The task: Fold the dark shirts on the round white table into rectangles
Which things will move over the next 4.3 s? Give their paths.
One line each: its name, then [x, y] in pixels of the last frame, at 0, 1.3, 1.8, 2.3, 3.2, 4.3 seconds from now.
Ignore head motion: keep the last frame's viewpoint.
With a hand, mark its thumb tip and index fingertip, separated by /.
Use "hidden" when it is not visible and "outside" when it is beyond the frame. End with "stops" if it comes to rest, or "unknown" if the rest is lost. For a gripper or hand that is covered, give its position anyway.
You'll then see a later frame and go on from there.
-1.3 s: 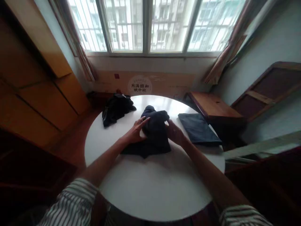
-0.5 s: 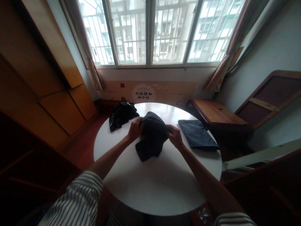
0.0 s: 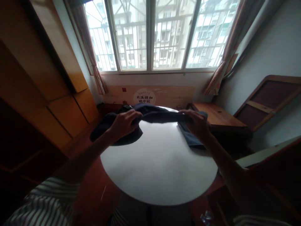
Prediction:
navy short-sleeved button-up shirt: [153, 116] [153, 155] [152, 161] [150, 148] [165, 138] [162, 145]
left hand: [141, 121]/[142, 116] [110, 149]/[115, 152] [116, 152]/[120, 153] unknown
right hand: [184, 119]/[177, 113] [155, 171]/[150, 168] [140, 144]/[133, 134] [154, 128]/[156, 129] [176, 102]/[179, 92] [186, 182]/[175, 177]

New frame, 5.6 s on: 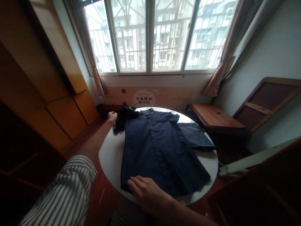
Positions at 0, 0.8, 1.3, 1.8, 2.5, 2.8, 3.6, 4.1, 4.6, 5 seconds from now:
navy short-sleeved button-up shirt: [158, 149] [155, 150] [154, 152] [151, 154] [152, 152] [151, 150] [156, 140] [155, 140] [155, 147] [157, 148]
left hand: [121, 113]/[119, 110] [129, 201]/[136, 195] [119, 188]/[130, 188] [127, 150]/[129, 152] [145, 117]/[141, 114] [144, 112]/[144, 109] [140, 151]/[144, 144] [122, 161]/[129, 160] [125, 159]/[124, 161] [132, 131]/[136, 125]
right hand: [134, 192]/[131, 191] [200, 184]/[187, 180] [191, 190]/[176, 183] [177, 162]/[175, 161] [162, 118]/[165, 114] [166, 113]/[165, 112] [180, 173]/[175, 156] [199, 167]/[190, 162] [191, 178]/[187, 178] [127, 176]/[132, 164]

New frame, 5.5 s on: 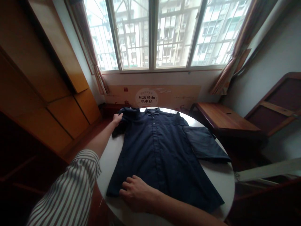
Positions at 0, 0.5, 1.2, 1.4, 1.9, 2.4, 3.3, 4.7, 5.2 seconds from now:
left hand: [124, 113]/[124, 115] [126, 113]/[123, 112] [140, 130]/[140, 127] [140, 130]/[140, 128] [141, 130]/[141, 128] [141, 130]/[141, 129] [141, 128]/[141, 128] [141, 122]/[141, 123] [131, 113]/[130, 113]
right hand: [122, 204]/[125, 197] [123, 213]/[126, 207] [122, 214]/[127, 207] [150, 141]/[153, 145] [181, 121]/[187, 121] [187, 115]/[189, 114] [151, 190]/[149, 165] [127, 225]/[130, 220] [126, 224]/[129, 217]

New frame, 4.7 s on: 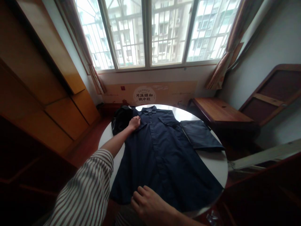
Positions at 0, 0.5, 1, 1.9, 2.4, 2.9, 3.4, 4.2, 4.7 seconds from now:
left hand: [140, 119]/[140, 120] [130, 111]/[129, 111] [133, 140]/[132, 141] [111, 190]/[118, 192] [107, 192]/[112, 188] [101, 201]/[102, 206] [120, 144]/[122, 143] [134, 111]/[133, 110] [131, 104]/[132, 103]
right hand: [133, 212]/[135, 206] [132, 211]/[134, 205] [189, 202]/[185, 187] [225, 185]/[211, 174] [215, 183]/[212, 173] [221, 198]/[216, 194] [191, 132]/[191, 134] [170, 114]/[172, 113] [169, 106]/[171, 105]

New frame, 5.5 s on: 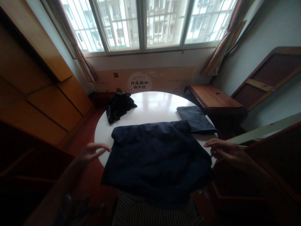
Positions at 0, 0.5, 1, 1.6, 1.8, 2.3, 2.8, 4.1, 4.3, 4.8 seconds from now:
navy short-sleeved button-up shirt: [158, 160] [156, 159] [151, 146] [149, 144] [149, 144] [148, 142] [161, 140] [171, 137] [172, 138] [172, 140]
left hand: [107, 150]/[111, 150] [121, 129]/[120, 129] [118, 118]/[117, 120] [135, 125]/[135, 119] [121, 125]/[121, 121] [120, 136]/[121, 133] [181, 138]/[171, 116] [176, 165]/[181, 160] [182, 174]/[187, 171] [158, 169]/[164, 159]
right hand: [210, 147]/[204, 147] [181, 121]/[184, 122] [179, 110]/[180, 113] [154, 122]/[156, 116] [164, 117]/[170, 113] [140, 144]/[138, 137] [158, 112]/[159, 115] [182, 121]/[177, 113] [181, 117]/[177, 109] [177, 114]/[175, 106]

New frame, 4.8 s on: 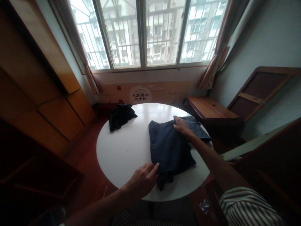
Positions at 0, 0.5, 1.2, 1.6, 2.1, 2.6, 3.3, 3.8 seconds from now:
navy short-sleeved button-up shirt: [170, 148] [168, 150] [167, 149] [168, 148] [153, 146] [150, 148] [152, 150] [152, 147]
left hand: [156, 176]/[161, 165] [158, 180]/[165, 178] [141, 129]/[142, 128] [154, 128]/[153, 124] [143, 123]/[142, 123] [146, 120]/[144, 121] [155, 130]/[154, 130] [173, 164]/[170, 164]
right hand: [174, 124]/[172, 117] [151, 123]/[150, 123] [149, 150]/[149, 144] [154, 178]/[155, 161] [132, 172]/[133, 161] [166, 150]/[171, 154] [168, 132]/[172, 139] [161, 121]/[161, 123]

